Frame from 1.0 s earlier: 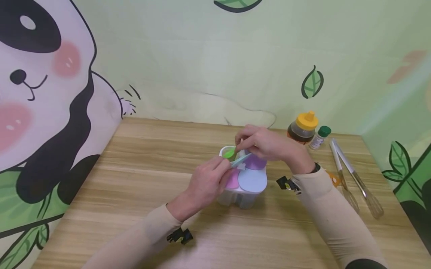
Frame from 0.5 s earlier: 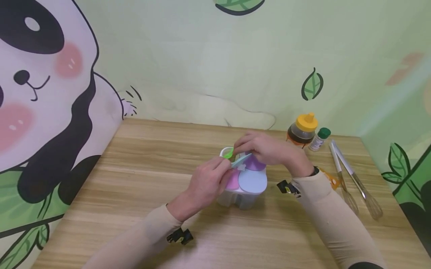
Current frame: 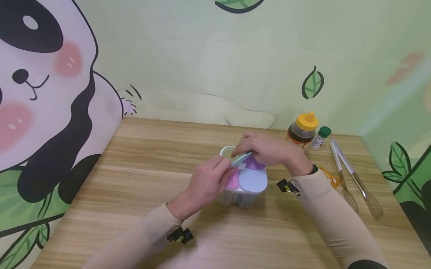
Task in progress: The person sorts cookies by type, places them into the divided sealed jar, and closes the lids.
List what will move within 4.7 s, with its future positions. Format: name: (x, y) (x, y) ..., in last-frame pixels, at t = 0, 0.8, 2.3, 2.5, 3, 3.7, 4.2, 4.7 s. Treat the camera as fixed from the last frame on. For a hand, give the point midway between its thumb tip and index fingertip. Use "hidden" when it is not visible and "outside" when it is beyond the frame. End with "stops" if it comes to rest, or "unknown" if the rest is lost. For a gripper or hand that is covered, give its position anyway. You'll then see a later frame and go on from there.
left hand: (228, 168) (230, 155) (224, 153) (224, 153) (225, 154) (231, 160) stops
right hand: (237, 154) (250, 143) (281, 153) (286, 154) (298, 157) (304, 159) (304, 160) (307, 161)

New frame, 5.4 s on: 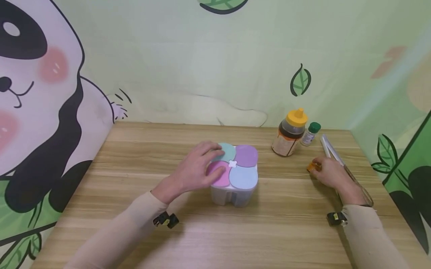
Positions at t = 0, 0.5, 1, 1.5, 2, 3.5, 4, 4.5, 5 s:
orange wrapped cookie: (313, 167) (313, 167) (313, 167) (312, 167) (312, 167) (310, 167) (308, 167) (307, 165) (303, 159)
left hand: (222, 159) (226, 161) (229, 166) (230, 167) (230, 167) (233, 169) (228, 173) (225, 173) (225, 175)
right hand: (302, 163) (302, 163) (301, 162) (300, 165) (303, 164) (301, 168) (297, 166) (296, 165) (291, 158)

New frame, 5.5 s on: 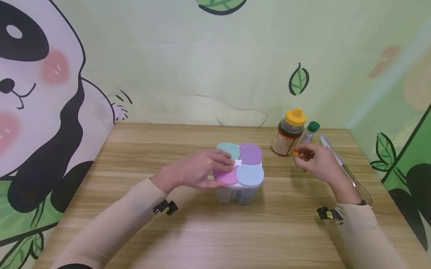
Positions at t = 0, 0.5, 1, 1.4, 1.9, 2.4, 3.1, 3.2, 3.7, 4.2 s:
orange wrapped cookie: (298, 154) (295, 153) (289, 156) (288, 156) (277, 160) (261, 170) (246, 177) (245, 177) (233, 170) (227, 169)
left hand: (226, 174) (226, 174) (227, 173) (228, 169) (232, 168) (228, 163) (226, 158) stops
right hand: (287, 154) (283, 153) (280, 156) (279, 155) (269, 160) (256, 169) (245, 169) (243, 168) (234, 167) (229, 170)

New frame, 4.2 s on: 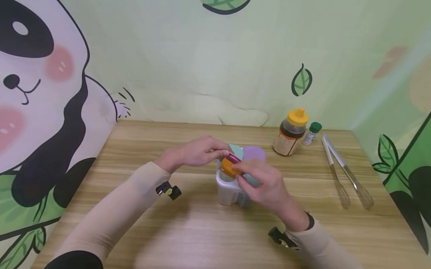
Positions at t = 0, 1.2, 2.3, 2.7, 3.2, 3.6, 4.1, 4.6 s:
orange wrapped cookie: (230, 168) (227, 174) (226, 178) hidden hidden hidden hidden hidden
left hand: (229, 157) (229, 156) (230, 156) (229, 156) (228, 159) (226, 164) (223, 172) (223, 173)
right hand: (231, 169) (227, 176) (227, 181) (229, 182) (237, 176) (244, 170) (251, 158) (254, 156)

